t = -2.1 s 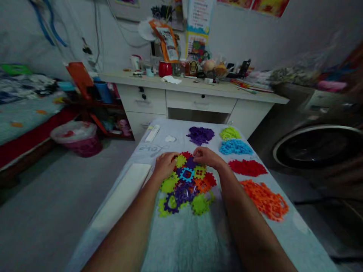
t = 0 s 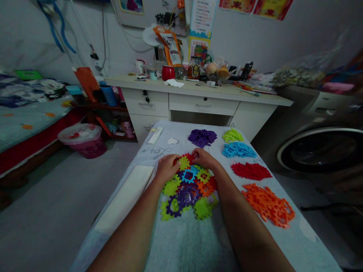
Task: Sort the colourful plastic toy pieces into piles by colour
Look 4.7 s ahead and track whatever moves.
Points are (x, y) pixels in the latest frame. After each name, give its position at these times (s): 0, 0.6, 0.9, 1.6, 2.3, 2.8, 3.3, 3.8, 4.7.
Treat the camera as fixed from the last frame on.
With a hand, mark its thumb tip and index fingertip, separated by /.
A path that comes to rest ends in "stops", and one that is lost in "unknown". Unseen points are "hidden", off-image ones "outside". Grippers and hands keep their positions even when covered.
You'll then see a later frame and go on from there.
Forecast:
red plastic gear piece: (190, 158) (196, 153) (214, 155) (237, 169) hidden hidden hidden hidden hidden
red square gear piece: hidden (188, 154) (191, 154) (191, 154) (190, 154) (232, 156) (261, 166) (261, 169) hidden
right hand: (193, 162)/(192, 157) (200, 153)/(197, 151) (222, 155)/(218, 155) (243, 168)/(239, 169) (191, 157)/(192, 154) (231, 154)/(226, 153) (265, 165)/(264, 164) (267, 168)/(263, 169) (190, 210)/(191, 176)

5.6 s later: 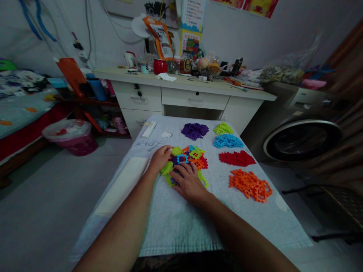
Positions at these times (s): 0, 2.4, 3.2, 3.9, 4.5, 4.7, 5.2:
lime green square gear piece: (196, 154) (227, 128) hidden hidden hidden hidden hidden
lime green gear piece: hidden (198, 149) (198, 148) (223, 126) (220, 127) hidden hidden
small blue gear piece: (192, 149) (192, 149) (192, 149) (192, 149) (192, 149) (192, 149) (193, 134)
right hand: (173, 188)/(169, 175) (234, 130)/(232, 128) (202, 152)/(201, 150) (226, 129)/(226, 126) (225, 126)/(223, 124) (211, 132)/(208, 131) (197, 151)/(194, 144)

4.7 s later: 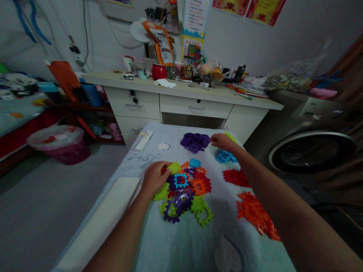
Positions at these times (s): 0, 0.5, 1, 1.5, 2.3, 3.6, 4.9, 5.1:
small blue gear piece: (195, 162) (195, 162) (213, 162) (246, 146) (242, 154) hidden hidden hidden
red plastic gear piece: hidden hidden hidden (200, 175) (200, 175) (202, 175) (231, 175) hidden
right hand: (214, 144)/(211, 143) (198, 167)/(195, 158) (214, 160)/(214, 160) (250, 149)/(248, 145) (246, 155)/(241, 152) (202, 179)/(205, 172) (237, 176)/(233, 172) (221, 179)/(218, 176)

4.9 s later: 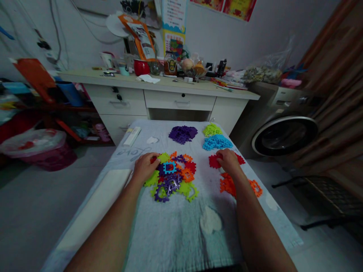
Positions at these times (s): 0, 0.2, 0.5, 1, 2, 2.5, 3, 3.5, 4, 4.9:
red plastic gear piece: (191, 167) (191, 167) (190, 165) (215, 152) (224, 158) hidden hidden hidden hidden hidden
orange plastic gear piece: (188, 158) (188, 158) (188, 158) (188, 158) (188, 158) (188, 158) (190, 157) (197, 156) (241, 171) hidden
right hand: (219, 159)/(216, 156) (205, 163)/(203, 161) (195, 169)/(191, 165) (222, 154)/(219, 152) (231, 158)/(225, 155) (196, 164)/(192, 159) (190, 163)/(188, 153) (201, 162)/(193, 152) (249, 175)/(243, 171) (217, 173)/(210, 170)

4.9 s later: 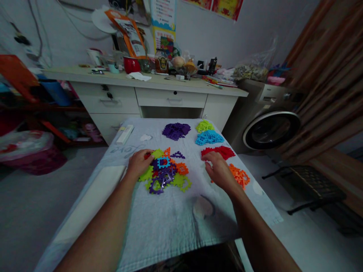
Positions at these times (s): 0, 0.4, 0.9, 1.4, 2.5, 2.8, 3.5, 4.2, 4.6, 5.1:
purple triangular gear piece: (178, 156) (177, 154) (181, 136) (183, 136) hidden hidden hidden hidden hidden hidden
blue square frame piece: (163, 162) (163, 162) (163, 162) (163, 162) (163, 163) (166, 146) (207, 125) (212, 133) hidden hidden
right hand: (208, 164)/(201, 162) (184, 158)/(182, 156) (182, 140)/(183, 138) (184, 139)/(184, 135) (166, 160)/(166, 158) (169, 144)/(171, 143) (210, 124)/(212, 123) (217, 131)/(215, 130) (173, 150)/(172, 149) (172, 152)/(172, 150)

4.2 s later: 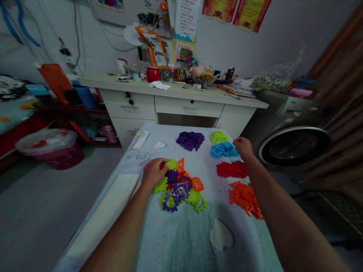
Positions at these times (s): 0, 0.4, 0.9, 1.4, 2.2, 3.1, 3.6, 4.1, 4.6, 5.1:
orange triangular gear piece: (181, 163) (181, 163) (183, 163) (200, 165) (240, 189) hidden hidden hidden hidden hidden
orange square gear piece: (197, 184) (197, 184) (197, 184) (197, 184) (197, 184) (197, 182) (235, 186) (240, 190) hidden hidden
right hand: (235, 144)/(233, 144) (188, 162)/(187, 160) (186, 164)/(187, 161) (207, 167)/(208, 164) (246, 199)/(240, 199) (204, 189)/(196, 185) (243, 187)/(238, 181) (250, 191)/(245, 186) (244, 193)/(236, 186) (217, 197)/(212, 191)

